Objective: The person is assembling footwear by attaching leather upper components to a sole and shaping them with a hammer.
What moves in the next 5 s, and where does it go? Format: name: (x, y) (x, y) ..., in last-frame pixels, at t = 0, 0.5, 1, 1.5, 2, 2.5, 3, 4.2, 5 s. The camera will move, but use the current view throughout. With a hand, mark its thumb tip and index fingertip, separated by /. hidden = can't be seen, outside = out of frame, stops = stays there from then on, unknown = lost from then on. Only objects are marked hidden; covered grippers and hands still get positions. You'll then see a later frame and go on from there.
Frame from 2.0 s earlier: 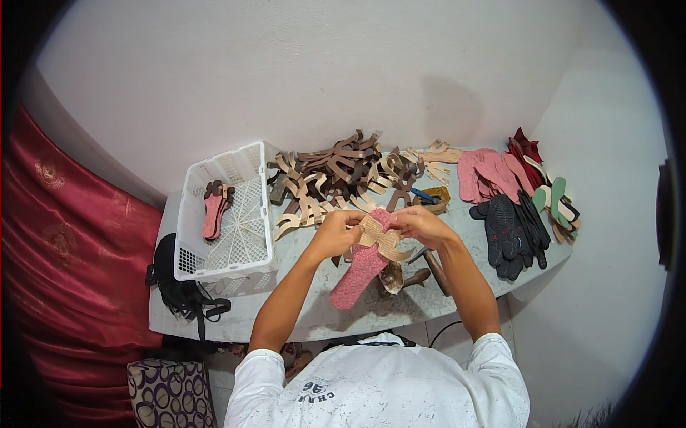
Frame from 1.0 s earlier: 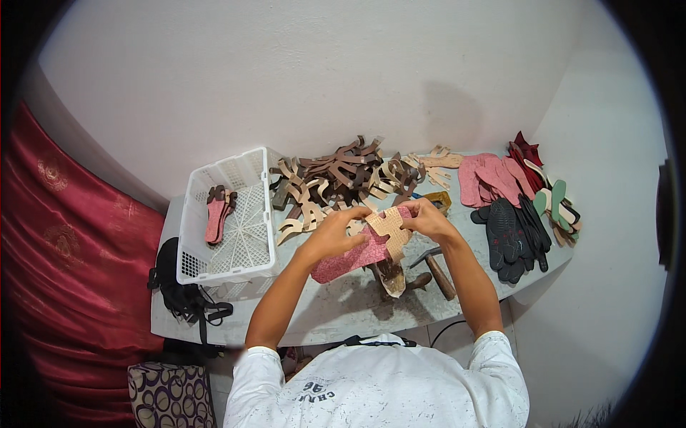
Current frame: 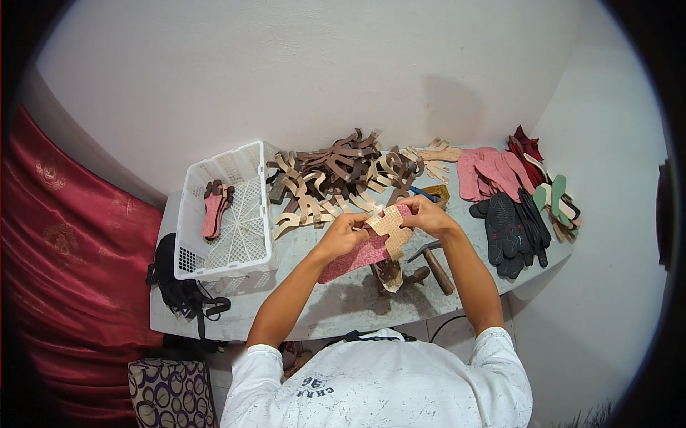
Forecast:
pink insole with tan woven strap: (368, 246) (370, 258) (372, 248) (380, 259) (397, 266) (393, 279) (383, 236) (388, 244) (404, 255)
left hand: (367, 236)/(376, 226) (367, 250)/(380, 236) (376, 239)/(380, 232) (375, 241)/(385, 230) (393, 224)/(393, 233) (385, 238)/(389, 245) (351, 201)/(360, 205) (352, 233)/(365, 224) (367, 237)/(378, 232)
right hand: (396, 223)/(390, 217) (398, 231)/(388, 225) (401, 231)/(391, 224) (410, 229)/(400, 223) (408, 234)/(394, 222) (395, 240)/(396, 215) (391, 215)/(390, 207) (389, 242)/(381, 232) (401, 238)/(399, 241)

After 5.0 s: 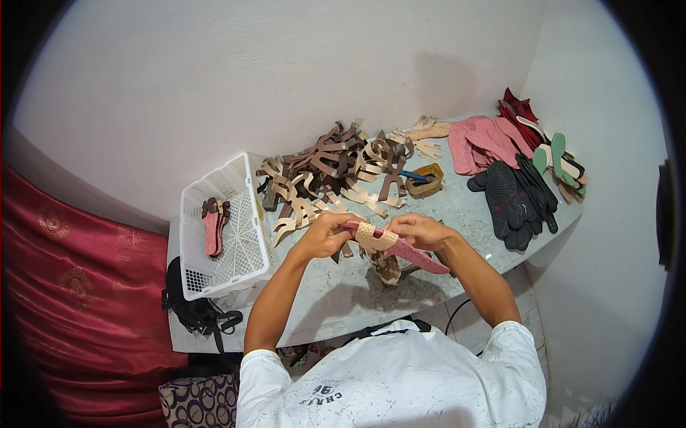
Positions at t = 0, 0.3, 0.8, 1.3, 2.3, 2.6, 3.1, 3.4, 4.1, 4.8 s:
pink insole with tan woven strap: (396, 246) (397, 255) (392, 250) (389, 251) (387, 265) stops
left hand: (354, 234)/(365, 227) (355, 246)/(371, 235) (347, 244)/(371, 235) (368, 239)/(368, 230) (371, 240)/(370, 234) (374, 250)/(370, 236) stops
right hand: (391, 229)/(390, 232) (391, 242)/(388, 240) (384, 243)/(392, 228) (379, 241)/(393, 229) (379, 242)/(398, 241) (380, 241)/(397, 240) (384, 244)/(393, 231) (386, 245)/(394, 230) (410, 229)/(414, 221) (491, 216)/(502, 206)

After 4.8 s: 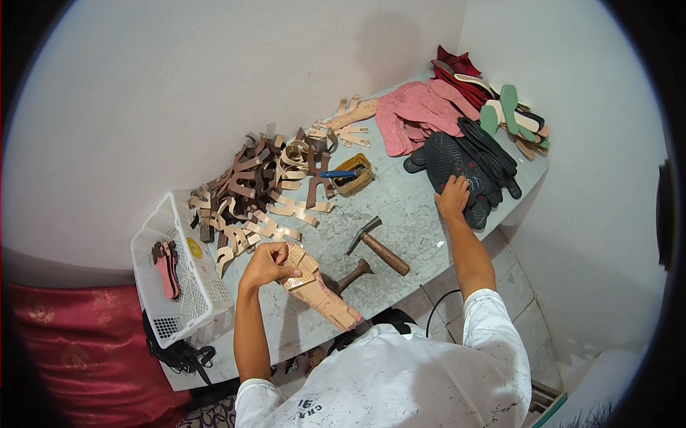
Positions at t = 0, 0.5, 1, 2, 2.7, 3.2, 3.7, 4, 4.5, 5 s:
pink insole with tan woven strap: (319, 287) (320, 286) (313, 283) (312, 285) (311, 289) (306, 289) stops
black rubber outsole: (443, 171) (436, 184) (338, 197) (295, 280) (301, 283) (305, 280) (304, 281) (303, 281) stops
right hand: (442, 194)/(453, 181) (434, 196)/(443, 177) (354, 202)/(346, 190) (311, 260)/(309, 261) (309, 267)/(321, 266) (308, 269)/(322, 251) (307, 270)/(316, 252) stops

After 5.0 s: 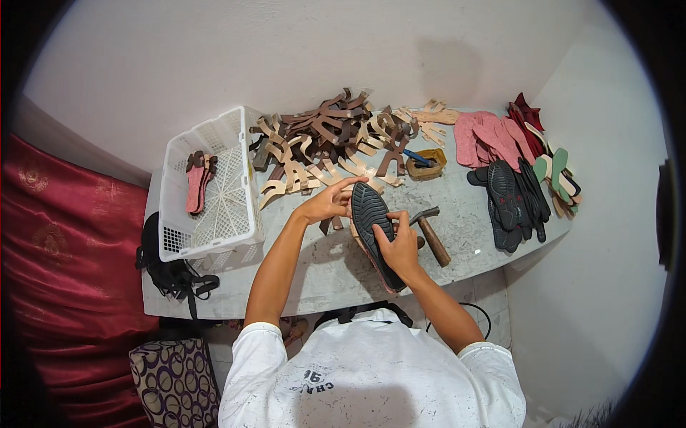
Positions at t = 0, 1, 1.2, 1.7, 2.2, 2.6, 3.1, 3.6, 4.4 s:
hammer with wooden handle: (431, 236) (431, 236) (431, 236) (431, 236) (431, 236) (431, 236) (431, 236) (431, 236) (436, 217)
left hand: (354, 217)/(368, 181) (354, 215)/(369, 185) (357, 211)/(367, 187) (371, 210)/(368, 189) (371, 210)/(369, 189) (375, 209)/(375, 187) (375, 206)/(373, 193) stops
right hand: (377, 226)/(390, 216) (377, 229)/(390, 211) (377, 229)/(388, 212) (376, 232)/(390, 210) (377, 244)/(392, 213) (379, 244)/(393, 214) (378, 243)/(395, 213) (401, 230)/(403, 216) (425, 224)/(429, 223)

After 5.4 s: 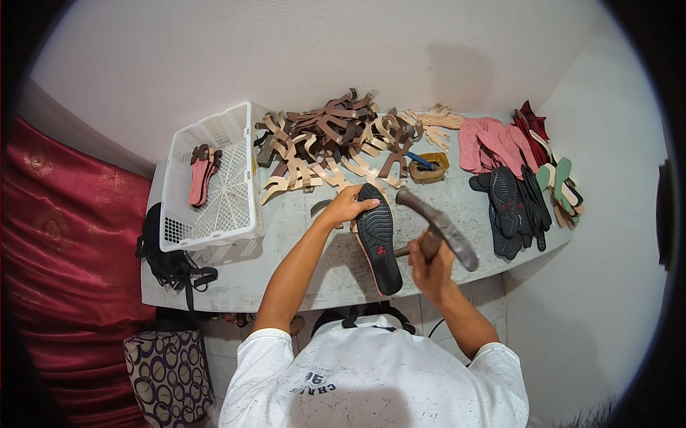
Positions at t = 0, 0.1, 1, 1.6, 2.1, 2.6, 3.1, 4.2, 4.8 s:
hammer with wooden handle: (432, 238) (403, 243) (421, 244) (395, 244) (390, 243) (393, 245) (392, 251) (400, 248) (415, 243)
right hand: (413, 245)/(412, 239) (400, 251)/(407, 238) (404, 248)/(410, 238) (393, 256)/(403, 253) (387, 255)/(398, 251) (387, 257)/(398, 252) (389, 266)/(401, 261) (395, 263)/(406, 256) (406, 257)/(414, 249)

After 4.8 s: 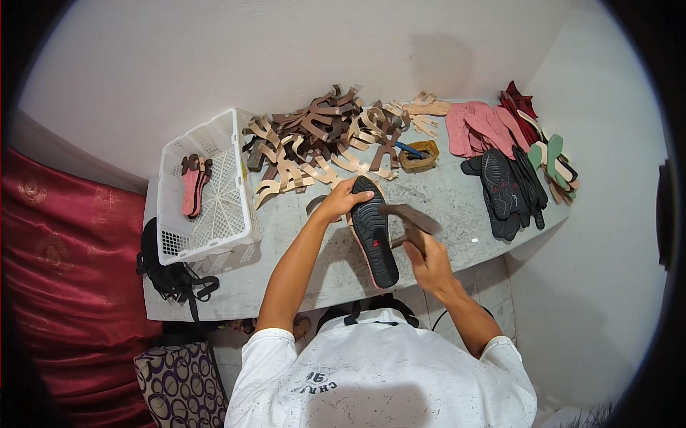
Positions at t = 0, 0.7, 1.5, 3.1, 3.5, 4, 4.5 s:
hammer with wooden handle: (413, 231) (404, 229) (416, 223) (422, 226) (409, 216) stops
right hand: (404, 246)/(413, 238) (400, 243)/(407, 237) (408, 235)/(412, 227) (402, 238)/(408, 232) (402, 232)/(408, 228) (408, 229)/(415, 223) (404, 234)/(414, 234)

